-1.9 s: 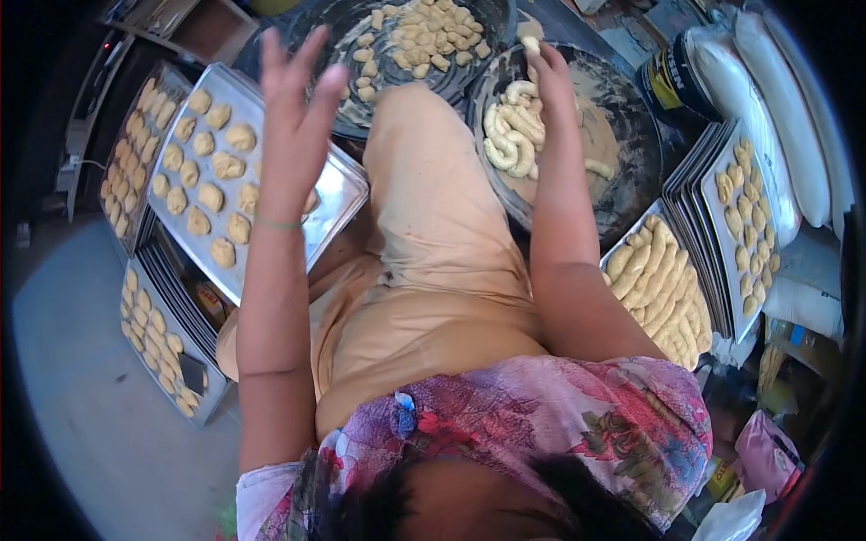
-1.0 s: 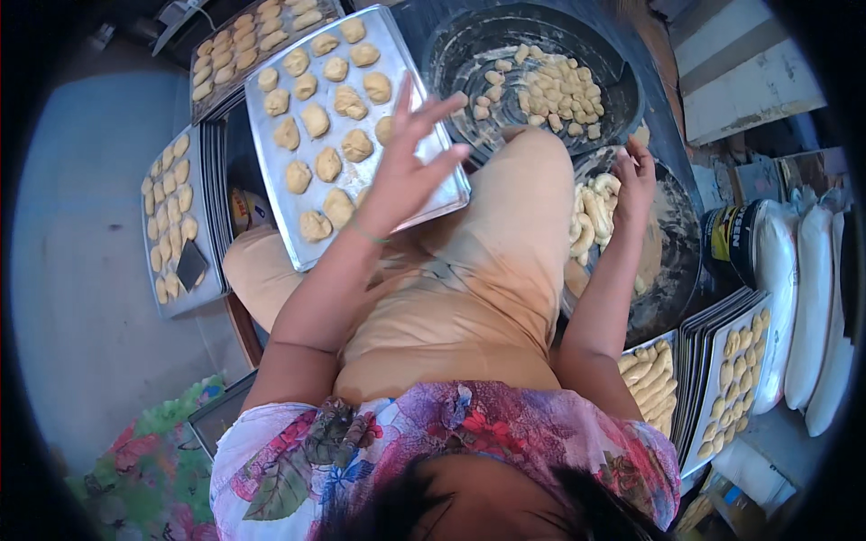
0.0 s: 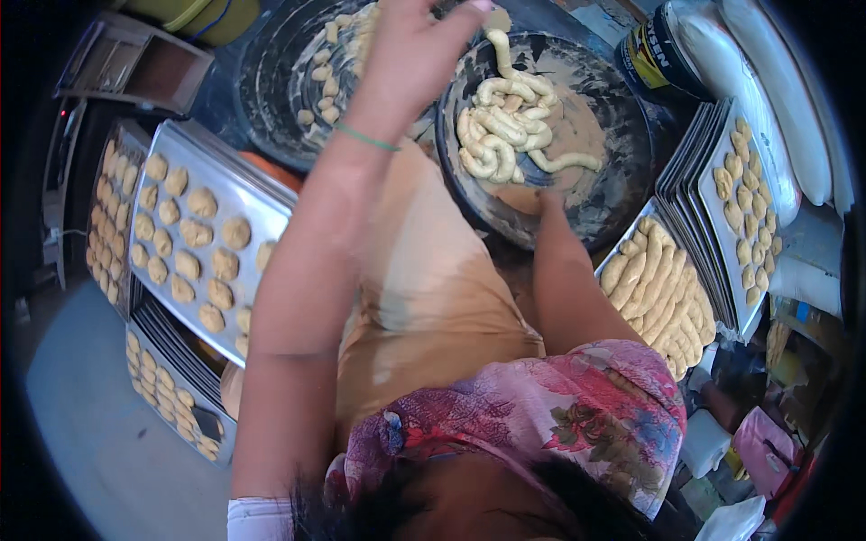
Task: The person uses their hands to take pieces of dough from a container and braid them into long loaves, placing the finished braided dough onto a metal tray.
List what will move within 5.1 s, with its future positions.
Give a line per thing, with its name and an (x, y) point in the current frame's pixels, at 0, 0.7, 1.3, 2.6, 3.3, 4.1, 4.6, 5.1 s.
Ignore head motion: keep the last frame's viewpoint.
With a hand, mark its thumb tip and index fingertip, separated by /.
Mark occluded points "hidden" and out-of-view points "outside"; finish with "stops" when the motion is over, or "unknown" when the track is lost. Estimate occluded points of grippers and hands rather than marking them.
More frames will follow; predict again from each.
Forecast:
long dough rope: hidden (471, 109) (465, 111) (484, 23) (486, 28) (482, 30) (470, 32) (477, 24)
left hand: (477, 14)/outside (481, 64)/(470, 53) (475, 58)/(463, 50) (488, 61)/(475, 59) (494, 72)/(475, 64) (491, 76)/(471, 66) (486, 75)/(471, 62) (492, 69)/(473, 74)
right hand: (540, 177)/(550, 184) (499, 156)/(492, 153) (456, 144)/(462, 135) (490, 162)/(503, 161) (584, 102)/(590, 104) (518, 163)/(526, 156) (539, 181)/(543, 189) (468, 135)/(461, 134)

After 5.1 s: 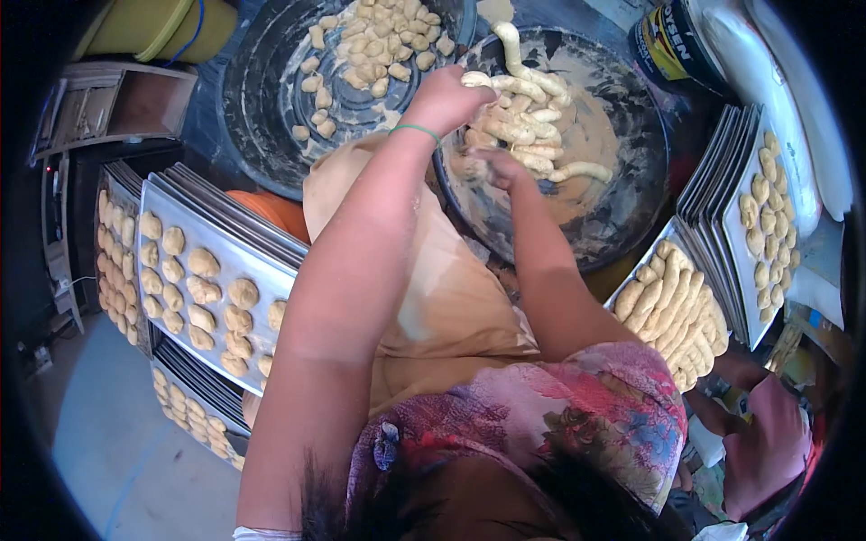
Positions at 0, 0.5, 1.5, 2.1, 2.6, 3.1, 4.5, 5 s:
long dough rope: (476, 81) (524, 127) (472, 170) (482, 144) (471, 171) (496, 191) (517, 208) (694, 363)
left hand: (497, 87)/(476, 90) (518, 83)/(534, 82) (505, 90)/(493, 82) (504, 87)/(489, 80) (507, 94)/(491, 82) (498, 91)/(490, 86) (546, 143)/(554, 120) (594, 269)/(603, 232)
right hand: (475, 145)/(468, 143) (544, 87)/(531, 55) (480, 168)/(481, 170) (483, 152)/(470, 134) (480, 174)/(491, 166) (470, 161)/(489, 144) (506, 167)/(506, 144) (707, 334)/(717, 284)

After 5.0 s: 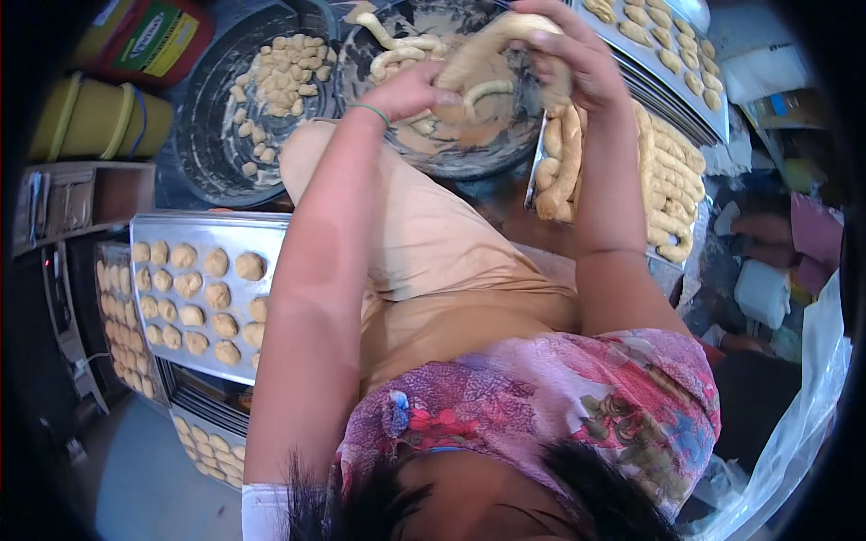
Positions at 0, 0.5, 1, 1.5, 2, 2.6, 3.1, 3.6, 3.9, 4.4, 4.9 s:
long dough rope: (511, 26) (706, 143) (718, 207) (663, 175) (656, 165) (656, 180) (656, 187) (641, 157) stops
curled dough rope: hidden hidden hidden hidden hidden hidden hidden hidden hidden (407, 99) (495, 45)
left hand: (466, 96)/(465, 75) (647, 230)/(643, 187) (557, 155)/(551, 148) (515, 148)/(509, 143) (516, 154)/(508, 145) (515, 165)/(508, 154) (515, 166)/(507, 153) (486, 102)/(478, 95) (377, 49)/(367, 49) (355, 42)/(350, 44) (365, 29)/(361, 31)
right hand: (549, 36)/(526, 9) (738, 150)/(730, 120) (742, 208)/(737, 196) (686, 137)/(681, 123) (658, 173)/(663, 168) (659, 158)/(664, 147) (658, 207)/(661, 185) (611, 107)/(624, 79) (422, 60)/(428, 38) (430, 115)/(426, 102) (514, 67)/(531, 65)

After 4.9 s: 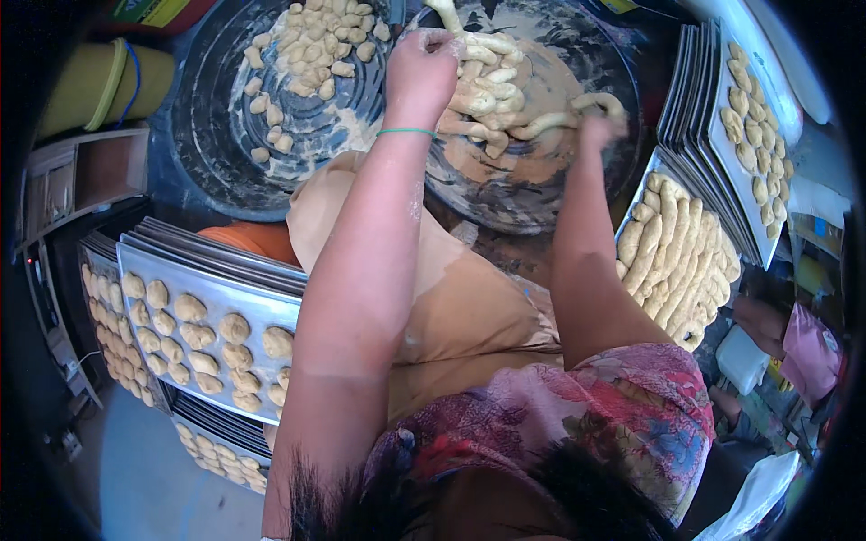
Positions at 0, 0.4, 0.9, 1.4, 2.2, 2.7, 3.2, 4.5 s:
long dough rope: (467, 128) (463, 129) (462, 143) (573, 277) (452, 124) (467, 167) (456, 145) (469, 162)
curled dough rope: (604, 104) (575, 96) stops
left hand: (462, 41)/(451, 36) (463, 41)/(451, 36) (449, 51)/(436, 45) (518, 111)/(493, 70) (470, 66)/(437, 49) (468, 67)/(440, 51) (484, 71)/(461, 57) (490, 61)/(467, 55)
right hand: (595, 107)/(613, 112) (463, 91)/(457, 84) (472, 87)/(472, 73) (537, 103)/(517, 76) (477, 104)/(462, 102) (479, 85)/(483, 88) (443, 89)/(444, 83) (433, 143)/(442, 127)

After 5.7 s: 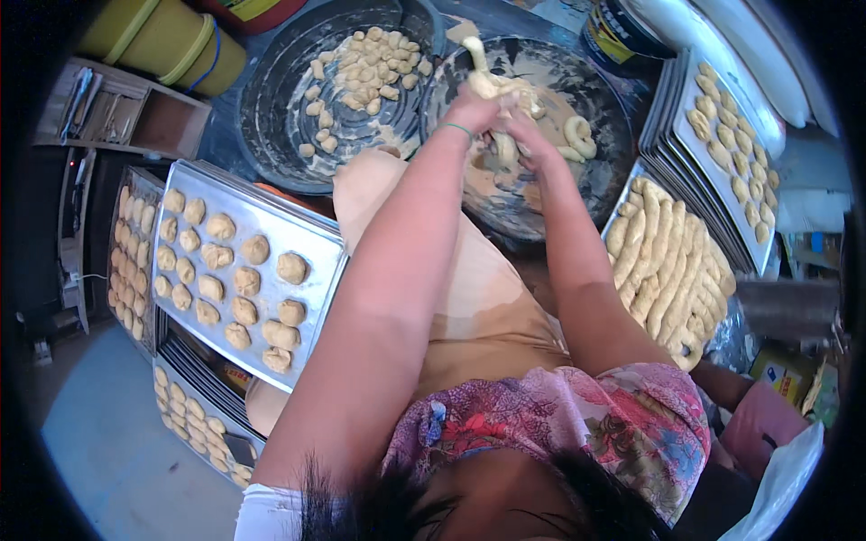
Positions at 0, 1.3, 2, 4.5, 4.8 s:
long dough rope: (503, 135) (760, 314) (704, 296) (693, 251) (693, 251)
left hand: (511, 94)/(492, 91) (479, 90)/(473, 94) (478, 103)/(469, 106) (457, 60)/(454, 62) (472, 61)/(468, 62)
right hand: (490, 121)/(484, 109) (744, 295)/(742, 274) (709, 254)/(719, 250) (496, 101)/(498, 94) (500, 116)/(499, 100)

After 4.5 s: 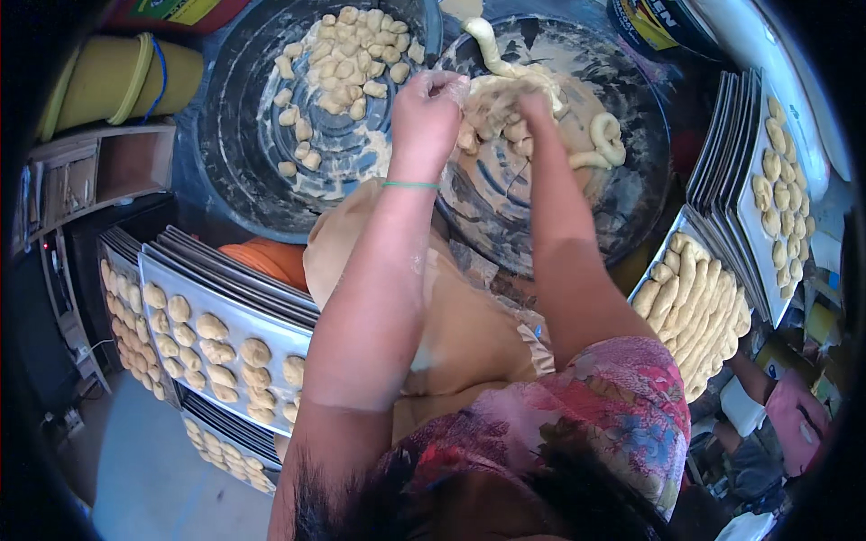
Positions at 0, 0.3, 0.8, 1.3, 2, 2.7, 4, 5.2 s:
long dough rope: hidden hidden hidden (511, 194) (468, 163) (477, 170) (469, 179) (492, 159)
left hand: (465, 82)/(460, 81) (489, 84)/(481, 80) (497, 89)/(492, 89) (469, 64)/(459, 63) (468, 64)/(463, 69) (476, 69)/(473, 72) (496, 75)/(489, 73) (503, 88)/(493, 86)
right hand: (509, 96)/(511, 85) (514, 112)/(513, 91) (580, 101)/(585, 91) (499, 137)/(506, 127) (461, 108)/(454, 111) (456, 115)/(462, 103) (464, 182)/(468, 172) (504, 182)/(506, 164)

